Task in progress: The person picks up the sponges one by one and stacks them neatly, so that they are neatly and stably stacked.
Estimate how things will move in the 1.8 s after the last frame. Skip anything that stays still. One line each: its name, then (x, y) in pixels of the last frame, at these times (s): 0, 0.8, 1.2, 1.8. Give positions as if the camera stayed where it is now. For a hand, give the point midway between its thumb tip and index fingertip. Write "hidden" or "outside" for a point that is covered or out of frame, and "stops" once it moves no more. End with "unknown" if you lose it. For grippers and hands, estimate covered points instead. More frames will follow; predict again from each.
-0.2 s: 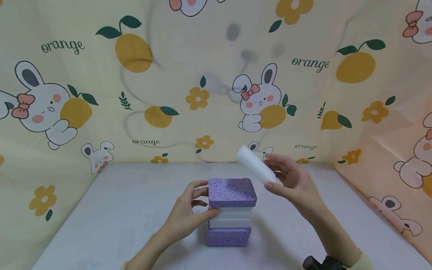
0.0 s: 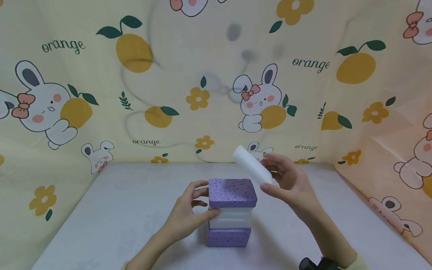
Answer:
white sponge: (253, 167) (232, 184) stops
right hand: (266, 172) (248, 181) stops

